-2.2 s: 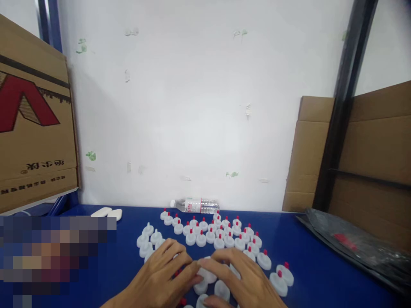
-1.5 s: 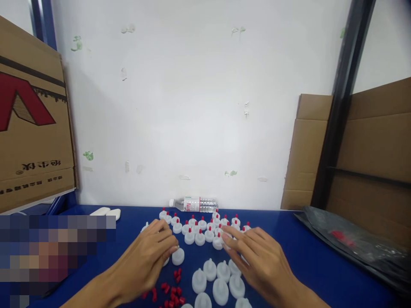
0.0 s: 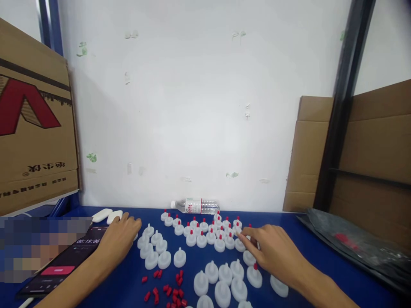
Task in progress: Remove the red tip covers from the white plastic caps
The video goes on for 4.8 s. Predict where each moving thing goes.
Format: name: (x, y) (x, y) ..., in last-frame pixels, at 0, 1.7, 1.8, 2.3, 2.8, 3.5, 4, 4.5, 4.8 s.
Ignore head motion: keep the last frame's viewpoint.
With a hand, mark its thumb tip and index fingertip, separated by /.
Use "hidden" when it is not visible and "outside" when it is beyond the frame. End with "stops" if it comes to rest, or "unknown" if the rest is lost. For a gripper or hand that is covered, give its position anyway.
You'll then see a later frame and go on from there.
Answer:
white plastic cap: (254, 277) (211, 287) (211, 288) (227, 251) (220, 278) (152, 211) (137, 227) stops
white plastic cap: (279, 287) (279, 287) (279, 287) (279, 287) (279, 287) (279, 287) (279, 287) (278, 284) (250, 246)
red tip cover: (256, 266) (203, 295) (202, 300) hidden hidden hidden hidden hidden hidden
red tip cover: (281, 274) (281, 274) (281, 274) (281, 274) (281, 274) (281, 274) (281, 274) (280, 274) (251, 236)
left hand: (122, 229)/(136, 228) (200, 289)/(199, 294) (201, 292)/(200, 293) (167, 251)/(168, 273) (186, 275)/(189, 258) (141, 213)/(152, 212) (130, 221)/(138, 227) (151, 214)/(157, 206) (160, 222)/(171, 214)
right hand: (240, 234)/(247, 250) outside/(203, 272) outside/(204, 273) (229, 256)/(220, 247) (219, 284)/(216, 272) (235, 248)/(228, 250) (252, 225)/(251, 229) (280, 296)/(275, 284) (249, 239)/(248, 242)

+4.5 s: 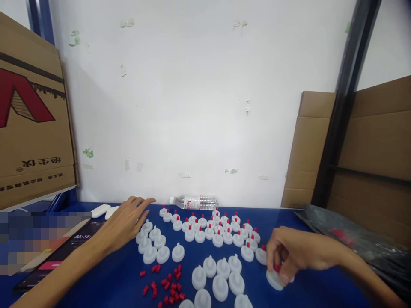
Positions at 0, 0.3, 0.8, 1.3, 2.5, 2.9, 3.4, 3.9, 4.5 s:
white plastic cap: (275, 279) (248, 242) (218, 291) (211, 293) (218, 257) (208, 289) (144, 211) (146, 220) hidden
red tip cover: (277, 269) (249, 232) (213, 288) hidden hidden hidden hidden hidden hidden
left hand: (148, 210)/(155, 202) (158, 217)/(169, 210) (201, 288)/(201, 278) (197, 279)/(194, 293) (180, 268)/(188, 266) (193, 291)/(207, 286) (136, 210)/(146, 213) (149, 208)/(152, 212) (159, 211)/(160, 221)
right hand: (276, 289)/(271, 278) (246, 235)/(245, 237) (223, 276)/(210, 271) (212, 303)/(204, 279) (219, 267)/(213, 242) outside/(202, 273) (239, 232)/(228, 228) (259, 207)/(268, 220) (298, 279)/(280, 260)

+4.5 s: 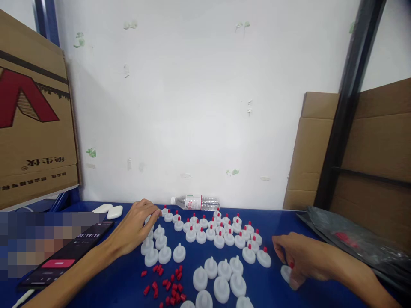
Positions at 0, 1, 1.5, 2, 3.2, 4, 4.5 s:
white plastic cap: (288, 274) (223, 291) hidden hidden (192, 257) (136, 231) hidden
red tip cover: (292, 265) (211, 284) hidden hidden hidden hidden hidden
left hand: (161, 211)/(162, 221) (203, 284)/(206, 283) (201, 289)/(204, 302) (203, 293)/outside (179, 255)/(184, 261) (137, 221)/(134, 227) (155, 214)/(152, 221)
right hand: (302, 283)/(283, 263) outside/(215, 277) (212, 293)/(220, 302) (213, 298)/(221, 305) (225, 293)/(214, 258) (254, 248)/(255, 248) (275, 261)/(259, 256)

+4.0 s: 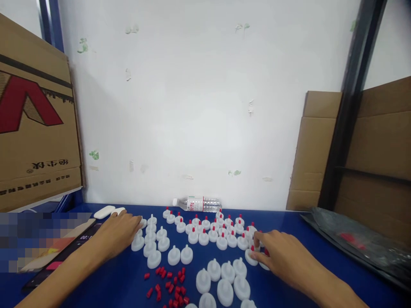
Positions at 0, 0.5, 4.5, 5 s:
left hand: (139, 222)/(136, 228) (157, 216)/(155, 222) (153, 232)/(150, 245) (123, 248)/(126, 252)
right hand: (257, 250)/(258, 249) (278, 263)/(263, 258) unknown

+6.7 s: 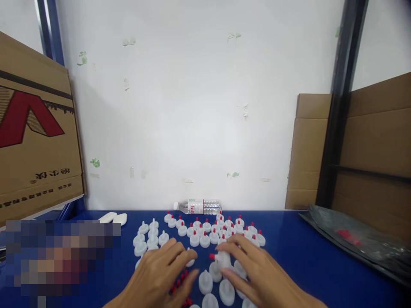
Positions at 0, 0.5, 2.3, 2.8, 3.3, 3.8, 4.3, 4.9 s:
white plastic cap: (223, 259) (218, 277) hidden (130, 265) stops
white plastic cap: (254, 244) (254, 244) (254, 244) (255, 246) (254, 244) (223, 277) (221, 282) (227, 260)
red tip cover: (254, 236) (254, 236) (254, 236) (244, 247) (230, 263) (212, 284) hidden hidden
left hand: (192, 265)/(198, 257) (191, 272)/(190, 290) unknown
right hand: (224, 267)/(217, 250) (226, 281)/(213, 264) (250, 235)/(250, 233) (257, 245)/(255, 244) (255, 244)/(251, 240) (221, 297)/(216, 265) (222, 276)/(215, 264) (224, 269)/(217, 247)

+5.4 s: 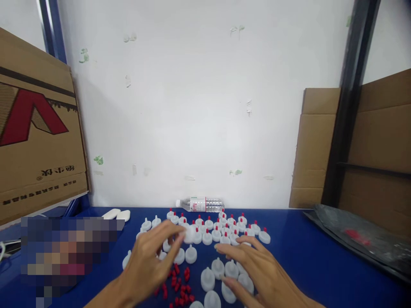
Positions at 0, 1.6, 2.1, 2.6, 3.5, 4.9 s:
white plastic cap: (187, 234) hidden (155, 248) stops
white plastic cap: (265, 237) (257, 231) (222, 275) (220, 278) (216, 283) hidden
red tip cover: (265, 229) (257, 226) (215, 281) hidden hidden hidden
left hand: (181, 237)/(187, 234) (176, 224)/(179, 230) (200, 279)/(203, 273) (189, 282)/(186, 299) (212, 303)/(219, 298) unknown
right hand: (230, 279)/(219, 251) (258, 234)/(252, 224) (224, 286)/(214, 264) unknown

